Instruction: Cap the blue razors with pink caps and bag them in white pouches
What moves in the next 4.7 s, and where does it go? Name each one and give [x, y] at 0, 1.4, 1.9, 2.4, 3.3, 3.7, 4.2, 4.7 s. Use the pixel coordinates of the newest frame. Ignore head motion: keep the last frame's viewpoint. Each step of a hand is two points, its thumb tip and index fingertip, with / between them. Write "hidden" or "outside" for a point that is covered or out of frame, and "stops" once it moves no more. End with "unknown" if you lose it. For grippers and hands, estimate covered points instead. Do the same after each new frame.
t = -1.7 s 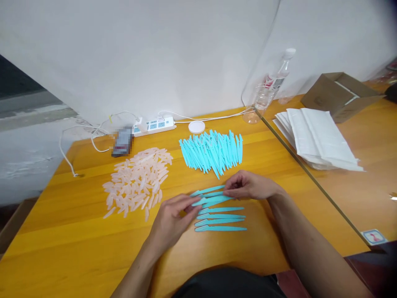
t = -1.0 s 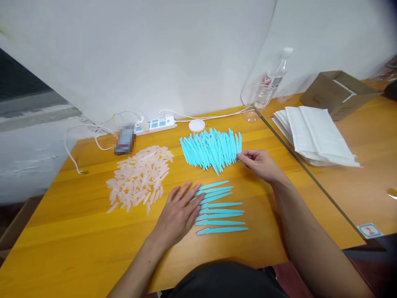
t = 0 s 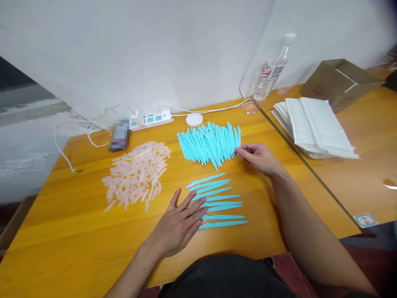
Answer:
blue razor: [207, 180] [207, 180] [207, 180] [207, 180] [207, 180] [225, 177] [211, 173] hidden
white padded pouch: [324, 127] [324, 127] [324, 124] outside [292, 212] [293, 200] [281, 195] [273, 187]
left hand: [197, 222]/[209, 210] [193, 223]/[206, 207] [186, 219]/[182, 193] [275, 224]/[259, 179] [236, 187]/[235, 178] [217, 174]/[217, 178] [198, 159]/[193, 142] [220, 180]/[224, 177]
right hand: [235, 149]/[236, 156] [237, 150]/[238, 156] [313, 137]/[333, 137] [311, 163]/[322, 164] [259, 215]/[244, 185] [262, 206]/[247, 178] [250, 199]/[238, 171] [246, 193]/[233, 164]

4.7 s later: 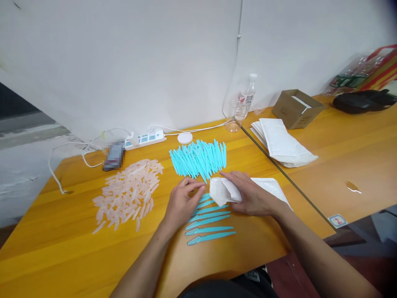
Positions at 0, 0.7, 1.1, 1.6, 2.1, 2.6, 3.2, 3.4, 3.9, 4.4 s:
blue razor: [204, 196] [209, 186] [186, 182] hidden hidden hidden hidden hidden hidden hidden
blue razor: [204, 199] [204, 199] [204, 199] [205, 197] [180, 185] hidden hidden hidden hidden hidden
blue razor: [205, 204] [205, 204] [205, 204] [205, 204] [205, 204] [206, 203] [169, 187] [200, 194] hidden hidden
blue razor: [208, 210] [208, 210] [208, 210] [208, 210] [208, 210] [208, 210] [208, 210] [209, 210] [213, 209] [180, 190]
white padded pouch: [250, 194] [258, 194] [245, 194] [250, 192] [244, 193] [245, 191] [242, 194] [235, 193] [242, 192] [241, 194]
left hand: [209, 191]/[212, 189] [204, 189]/[207, 191] [180, 182]/[172, 175] [206, 198]/[207, 197] [171, 183]/[159, 171] [206, 198]/[209, 195] [165, 186]/[162, 183] [199, 196]/[200, 192] [207, 209]/[210, 210] [182, 190]/[154, 174]
right hand: [233, 203]/[219, 176] [234, 201]/[228, 173] [224, 204]/[216, 174] [231, 202]/[222, 173] [225, 202]/[216, 174] [228, 200]/[219, 173] [222, 203]/[212, 176] [217, 203]/[208, 176] [223, 200]/[216, 173] [220, 202]/[211, 175]

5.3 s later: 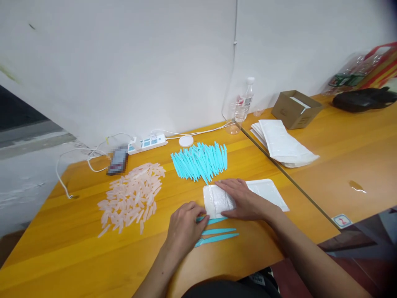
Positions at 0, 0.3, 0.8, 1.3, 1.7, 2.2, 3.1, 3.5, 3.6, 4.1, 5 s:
blue razor: [208, 219] [214, 220] [186, 197] [204, 202] [208, 201] [208, 201] hidden hidden hidden hidden hidden
blue razor: [216, 221] [216, 221] [216, 221] [216, 221] [219, 225] [179, 210] [209, 205] [213, 209] hidden hidden hidden
left hand: [207, 217]/[207, 216] [204, 220]/[206, 222] [193, 200]/[191, 198] [203, 203]/[203, 202] [207, 225]/[211, 228] [184, 212]/[178, 196] [209, 208]/[207, 206] [213, 209]/[214, 209] [213, 210]/[215, 215] [209, 234]/[212, 237] [214, 209]/[216, 216]
right hand: [225, 212]/[215, 186] [225, 200]/[216, 187] [226, 210]/[217, 187] [223, 213]/[214, 189] [221, 212]/[213, 188] [221, 210]/[214, 190] [221, 216]/[213, 191] stops

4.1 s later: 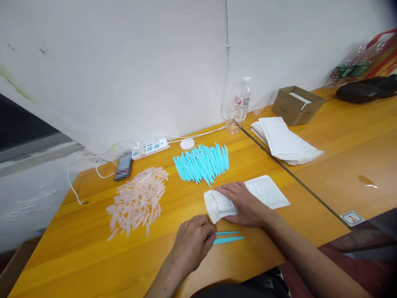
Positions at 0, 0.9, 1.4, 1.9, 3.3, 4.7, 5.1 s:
blue razor: [225, 240] [225, 240] [212, 230] [190, 203] hidden hidden hidden
white padded pouch: [247, 198] [242, 196] [237, 199] [232, 198] [239, 211] [256, 156] [246, 152]
left hand: [212, 236]/[215, 239] [216, 210]/[219, 217] [206, 235]/[211, 235] [191, 203]/[176, 193] [202, 211]/[196, 201] [238, 164]/[244, 154] [165, 214]/[167, 209]
right hand: [225, 216]/[215, 191] [222, 217]/[211, 191] [222, 217]/[210, 193] [218, 216]/[209, 191] [219, 211]/[213, 183] [241, 162]/[237, 158] [220, 163]/[223, 165]

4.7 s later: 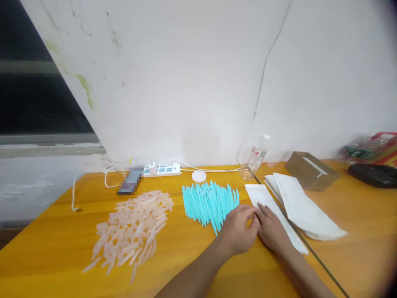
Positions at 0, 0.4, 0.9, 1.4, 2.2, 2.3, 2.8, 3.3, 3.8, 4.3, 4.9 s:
white padded pouch: [273, 215] [267, 208] stops
blue razor: hidden hidden [225, 219] [199, 250] [203, 251] [203, 251] [205, 253] [211, 253] [208, 254] stops
blue razor: hidden hidden hidden hidden hidden hidden hidden hidden [215, 218] [206, 246] [206, 242]
translucent pink cap: hidden hidden hidden hidden [177, 246] [178, 248] [188, 250] [195, 254] [194, 258] stops
left hand: [257, 221]/[263, 210] [164, 258]/[166, 250] [150, 253]/[150, 245] [156, 251]/[159, 246] [174, 248]/[172, 247] [176, 249]/[173, 249] [185, 251]/[184, 252] [194, 264]/[197, 253] [165, 243]/[170, 241] [178, 240]/[178, 240] [174, 240]/[175, 241]
right hand: [254, 215]/[249, 208] [233, 210]/[235, 213] [224, 209]/[224, 213] [206, 255]/[204, 259] [208, 255]/[199, 252] [207, 255]/[199, 252] [209, 257]/[201, 254] [217, 246]/[214, 243] [214, 218]/[214, 219] [211, 243]/[212, 250] [213, 239]/[213, 249]

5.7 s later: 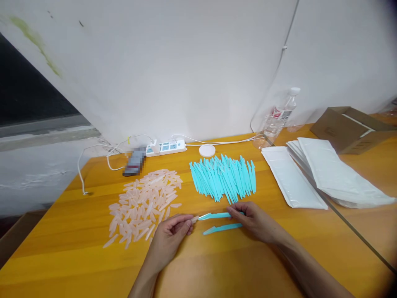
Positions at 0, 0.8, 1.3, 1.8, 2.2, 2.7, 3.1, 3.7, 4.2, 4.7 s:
blue razor: [223, 228] [238, 246] [232, 235] [229, 243] stops
blue razor: [220, 215] [231, 225] [231, 228] [228, 236] stops
blue razor: hidden hidden hidden [242, 187] [224, 201] [217, 218] [221, 229] [227, 230] stops
blue razor: hidden hidden hidden hidden hidden hidden hidden hidden [252, 181] [217, 204]
translucent pink cap: [195, 219] [214, 228] [212, 233] [209, 238] stops
translucent pink cap: hidden hidden hidden [176, 206] [188, 209] [193, 213] [204, 231] [209, 231] stops
left hand: [192, 222]/[195, 218] [215, 244]/[220, 235] [216, 241]/[221, 233] [171, 211]/[176, 205] [185, 213]/[187, 211] [189, 218]/[190, 214] [209, 236]/[214, 224] [212, 238]/[213, 228] [169, 210]/[171, 203] [174, 214]/[177, 212]
right hand: [227, 209]/[238, 221] [240, 206]/[248, 217] [235, 188]/[239, 187] [241, 184]/[242, 188] [234, 200]/[230, 201] [225, 218]/[225, 230] [228, 227]/[234, 241] [241, 187]/[247, 193] [253, 183]/[252, 184] [231, 211]/[227, 212]

